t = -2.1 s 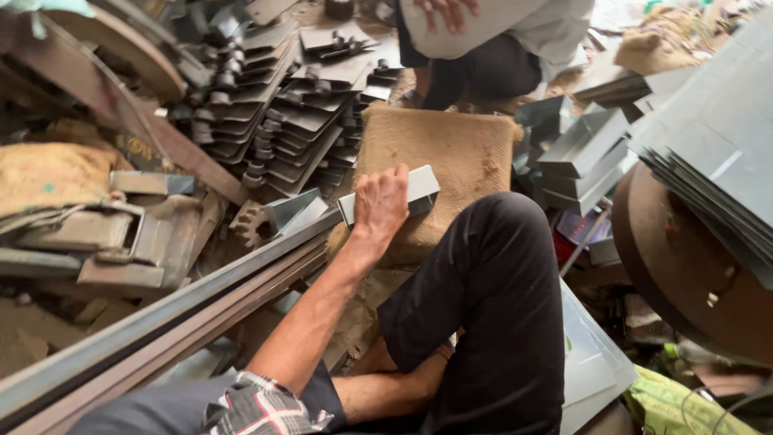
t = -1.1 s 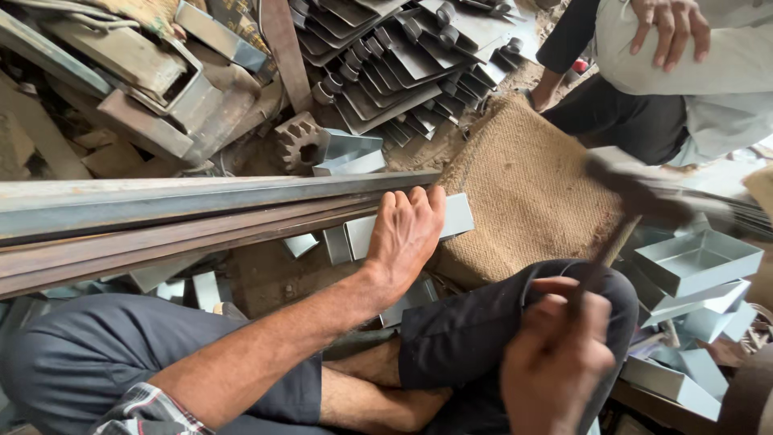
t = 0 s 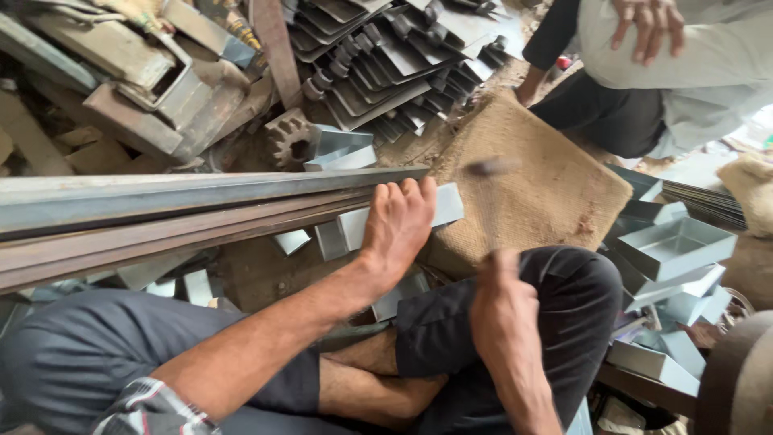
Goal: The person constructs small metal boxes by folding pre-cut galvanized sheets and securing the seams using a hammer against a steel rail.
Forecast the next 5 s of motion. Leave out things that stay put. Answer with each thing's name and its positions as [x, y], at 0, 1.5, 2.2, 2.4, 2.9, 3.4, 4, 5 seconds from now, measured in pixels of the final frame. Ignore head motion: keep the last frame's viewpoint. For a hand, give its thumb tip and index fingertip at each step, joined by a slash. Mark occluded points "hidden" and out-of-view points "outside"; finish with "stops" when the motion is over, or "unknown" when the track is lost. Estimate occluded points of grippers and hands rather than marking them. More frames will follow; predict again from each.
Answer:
small galvanized metal box: [402, 216] [359, 189] [395, 234] [395, 231] [403, 234] [425, 233] [429, 240] [429, 245]
ball-peen hammer: [494, 221] [523, 257] [522, 223] [548, 201] [494, 197] [581, 157] [553, 180] [566, 189]
left hand: [411, 198]/[412, 195] [310, 161]/[356, 158] [376, 192]/[423, 225] [378, 193]/[421, 221] [382, 192]/[423, 227] [409, 235]/[419, 199] [431, 252]/[416, 190] [436, 245]/[418, 195]
right hand: [496, 266]/[499, 259] [508, 292]/[497, 299] [532, 263]/[527, 275] [576, 225]/[581, 228] [537, 196]/[542, 191] [569, 206]/[555, 223] [540, 222]/[522, 234] [548, 224]/[534, 231]

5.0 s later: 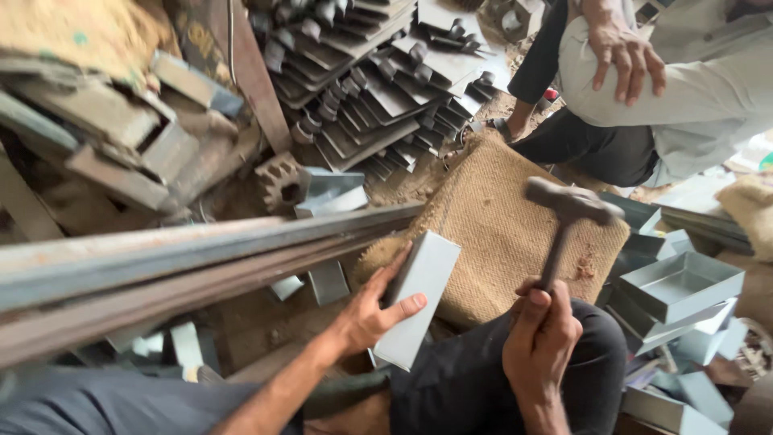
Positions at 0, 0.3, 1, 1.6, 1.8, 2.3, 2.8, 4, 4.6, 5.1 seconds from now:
small galvanized metal box: [415, 298] [426, 292] [427, 289] [427, 287] [424, 291] [420, 281] [419, 280] [412, 288] [401, 296] [403, 290]
ball-peen hammer: [556, 250] [517, 247] [520, 242] [508, 246] [495, 256] [509, 280] [509, 280] [486, 256] [470, 271] [470, 264]
left hand: [422, 301]/[406, 243] [432, 295]/[418, 240] [431, 295]/[415, 238] [429, 293]/[415, 238] [426, 295]/[414, 240] [425, 287]/[415, 229] [426, 289]/[417, 229] [414, 290]/[392, 252] [405, 284]/[394, 281] [408, 284]/[388, 264]
right hand: [538, 286]/[524, 290] [517, 283]/[508, 283] [518, 277]/[509, 276] [525, 288]/[521, 244] [511, 293]/[510, 256] [571, 326]/[597, 296] [580, 330]/[613, 302] [473, 284]/[503, 248] [480, 290]/[464, 278] [472, 298]/[475, 303]

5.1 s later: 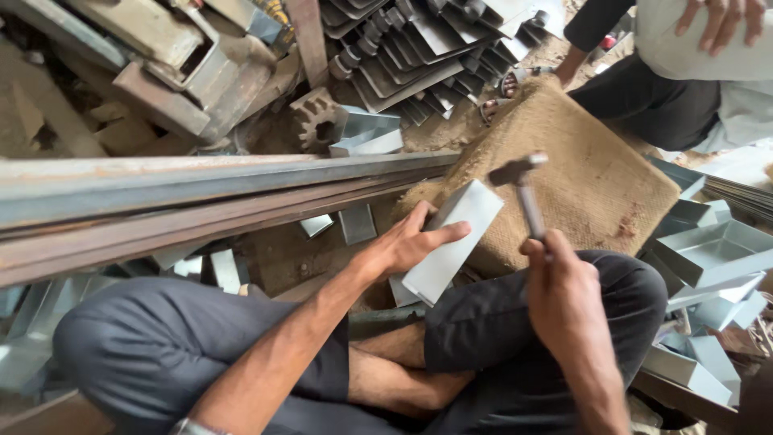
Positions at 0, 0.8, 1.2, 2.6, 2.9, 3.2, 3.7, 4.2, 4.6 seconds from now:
small galvanized metal box: [452, 240] [494, 171] [500, 182] [433, 228] [436, 222] [438, 212] [439, 208] [430, 243] [431, 243]
ball-peen hammer: [531, 215] [610, 312] [686, 313] [567, 296] [567, 296] [568, 296] [566, 295] [559, 293] [594, 282]
left hand: [463, 233]/[433, 216] [515, 227]/[459, 136] [508, 232]/[466, 149] [439, 250]/[405, 184] [450, 257]/[401, 176] [454, 268]/[403, 176] [456, 269]/[406, 176] [436, 241]/[427, 200] [437, 229]/[436, 219]
right hand: [531, 248]/[532, 253] [597, 338]/[575, 331] [579, 300]/[585, 294] [558, 316]/[539, 320] [561, 316]/[540, 324] [560, 319]/[540, 325] [559, 317]/[538, 323] [540, 311]/[531, 313] [591, 299]/[565, 299]

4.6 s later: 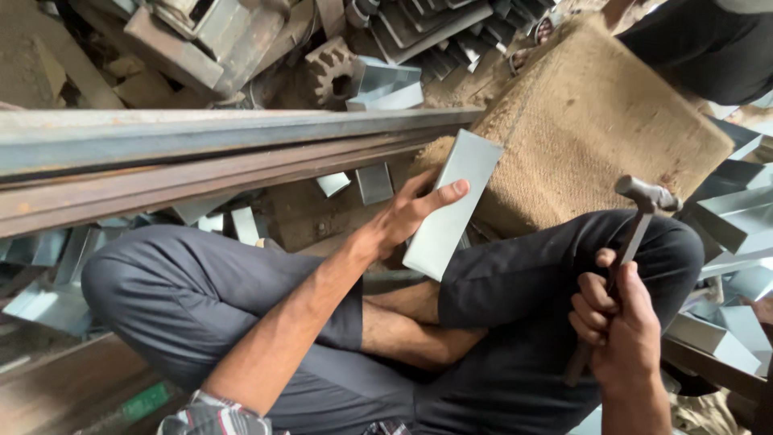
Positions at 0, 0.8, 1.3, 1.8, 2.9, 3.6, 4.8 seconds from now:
small galvanized metal box: [453, 204] [455, 215] [458, 217] [458, 212] [468, 182] [452, 161] [442, 162]
ball-peen hammer: [628, 248] [642, 214] [544, 191] [558, 176] [671, 277] [677, 277] [627, 273]
left hand: [460, 187]/[458, 180] [463, 199]/[455, 167] [466, 203]/[458, 164] [464, 197]/[458, 163] [472, 221]/[452, 142] [467, 194]/[418, 131] [460, 199]/[419, 131]
right hand: [623, 265]/[594, 264] [640, 243]/[662, 174] [546, 236]/[558, 171] [545, 236]/[553, 165] [642, 301]/[690, 252] [662, 298]/[714, 257] [611, 297]/[654, 256]

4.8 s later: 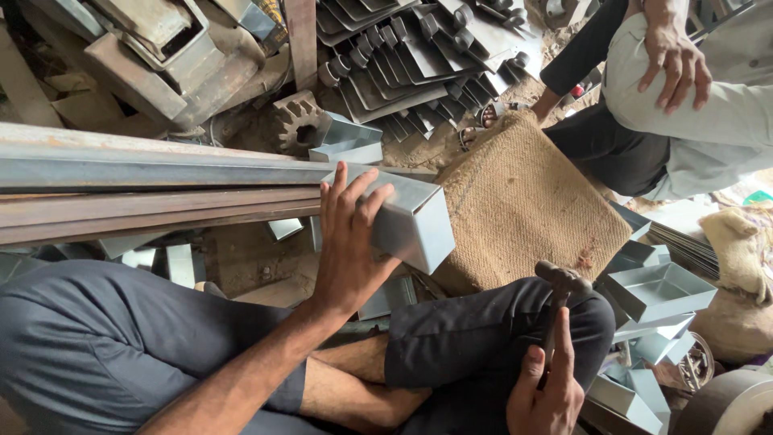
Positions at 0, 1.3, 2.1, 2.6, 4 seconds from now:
small galvanized metal box: [401, 215] [407, 224] [401, 223] [405, 225] [408, 241]
ball-peen hammer: [553, 326] [550, 321] [593, 342] [578, 333] [516, 305]
left hand: [414, 249]/[384, 186] [418, 261]/[399, 197] [414, 260]/[382, 184] [417, 265]/[385, 190] [410, 277]/[388, 193]
right hand: [540, 348]/[574, 312] [537, 346]/[568, 310] [584, 357]/[617, 321] [561, 351]/[603, 320] [513, 332]/[529, 284]

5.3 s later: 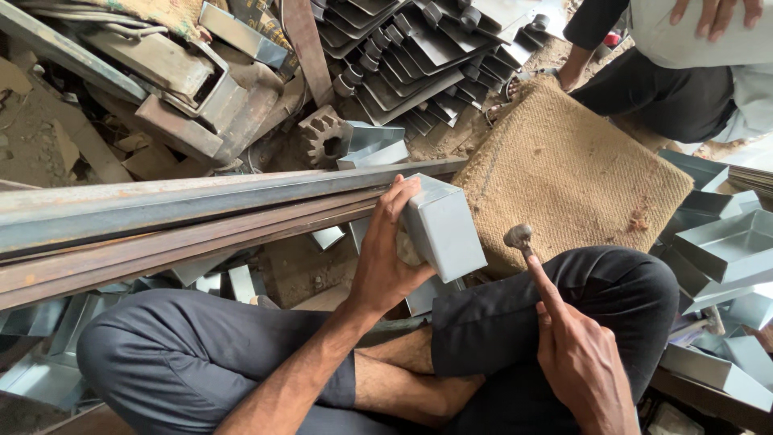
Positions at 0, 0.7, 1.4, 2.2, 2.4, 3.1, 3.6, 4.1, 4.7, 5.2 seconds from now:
small galvanized metal box: [441, 227] [442, 227] [485, 237] [486, 233] [488, 232] [482, 235] [484, 237] [482, 231] [489, 236] [489, 234]
ball-peen hammer: [535, 272] [536, 271] [595, 267] [555, 234] [726, 244] [562, 259] outside [686, 204] [546, 209] [544, 208]
left hand: [458, 265]/[412, 186] [457, 263]/[416, 186] [475, 275]/[491, 195] [471, 279]/[484, 190] [468, 280]/[482, 190] [464, 279]/[480, 192] [464, 274]/[477, 192] [468, 276]/[474, 188] [474, 273]/[482, 191] [474, 276]/[481, 188]
right hand: [541, 309]/[538, 251] [540, 309]/[538, 248] [593, 302]/[612, 251] [568, 272]/[572, 227] [632, 272]/[673, 207] [574, 311]/[578, 251] [600, 316]/[626, 268] [640, 242]/[702, 184] [543, 203]/[548, 173] [550, 199]/[549, 173]

